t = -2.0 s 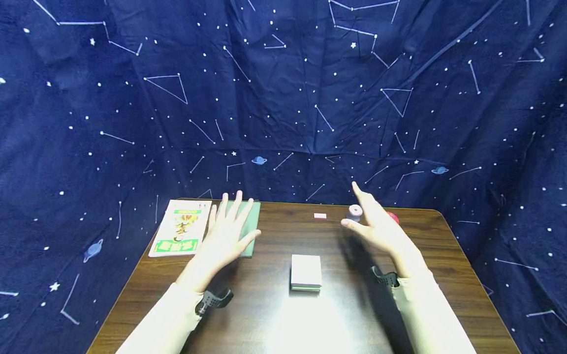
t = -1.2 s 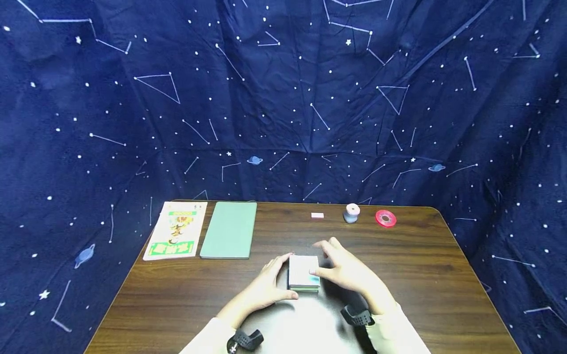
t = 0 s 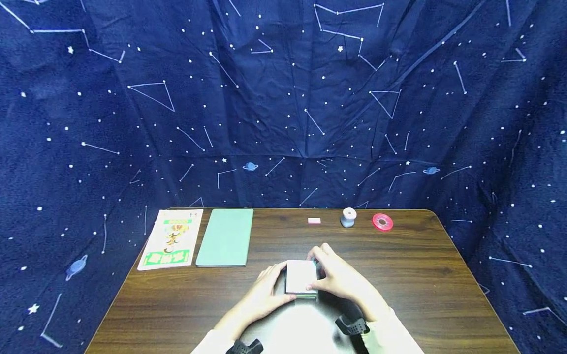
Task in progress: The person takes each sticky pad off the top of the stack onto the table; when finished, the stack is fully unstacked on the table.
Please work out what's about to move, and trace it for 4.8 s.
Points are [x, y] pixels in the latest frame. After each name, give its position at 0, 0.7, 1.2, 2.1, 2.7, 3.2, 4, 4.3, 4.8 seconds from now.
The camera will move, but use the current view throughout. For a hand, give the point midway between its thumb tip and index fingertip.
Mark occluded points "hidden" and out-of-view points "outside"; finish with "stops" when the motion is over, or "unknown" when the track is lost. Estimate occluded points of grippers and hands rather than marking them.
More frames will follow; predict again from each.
white sticky pad with blue corner: [301, 276] [305, 275] [333, 235] [333, 249] [330, 246] stops
right hand: [297, 272] [300, 266] [332, 229] [330, 243] [327, 242] [327, 240] [305, 254] [296, 270] [296, 274]

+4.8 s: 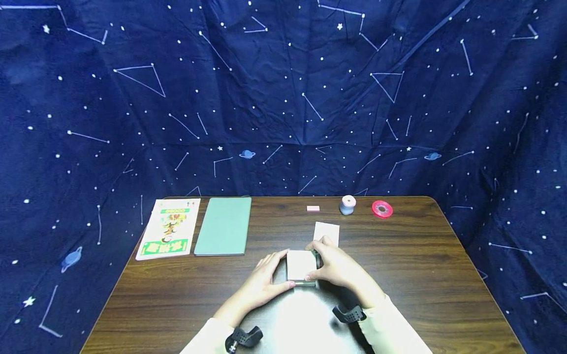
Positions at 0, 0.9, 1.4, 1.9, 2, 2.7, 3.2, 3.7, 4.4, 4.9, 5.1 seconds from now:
white sticky pad with green corner: [301, 265] [304, 262] [307, 259] [323, 238] [329, 235] [357, 230] [358, 238] stops
right hand: [295, 263] [297, 256] [300, 251] [318, 232] [323, 228] [353, 221] [353, 230] [356, 230] [344, 223] [306, 240] [298, 251]

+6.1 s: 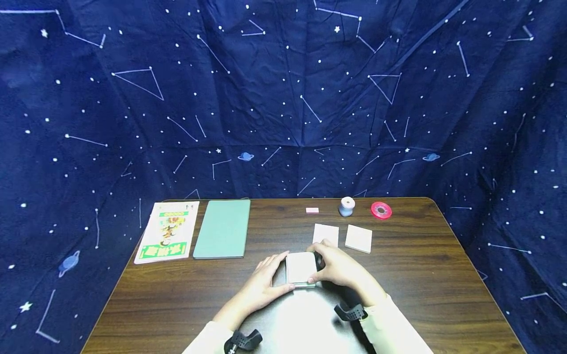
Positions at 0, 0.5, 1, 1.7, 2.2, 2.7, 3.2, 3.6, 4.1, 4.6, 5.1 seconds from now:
white sticky pad with green corner: [301, 267] [306, 262] [324, 243] [380, 228] [393, 237] stops
right hand: [296, 265] [301, 256] [318, 237] [375, 222] [389, 232] [391, 234] [393, 232] [377, 221] [314, 237] [292, 260] [293, 267]

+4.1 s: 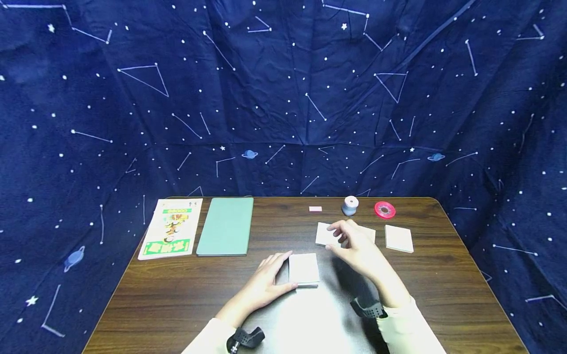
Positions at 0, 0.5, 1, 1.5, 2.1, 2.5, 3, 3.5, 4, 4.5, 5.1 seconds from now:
white sticky pad with blue corner: [304, 267] [304, 267] [304, 268] [304, 266] [322, 254] [346, 265] [342, 269] stops
right hand: [318, 236] [295, 259] [297, 265] [299, 263] [318, 246] [341, 257] [338, 262] [340, 259] [330, 255] [297, 265] [299, 267]

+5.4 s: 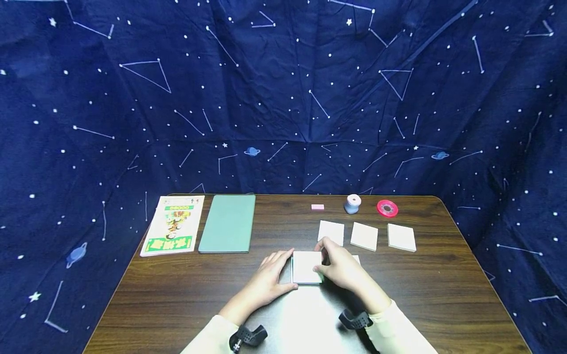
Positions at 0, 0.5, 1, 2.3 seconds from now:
white sticky pad with green corner: [307, 266] [321, 261] [375, 264] [391, 272]
right hand: [304, 258] [317, 253] [370, 253] [386, 264]

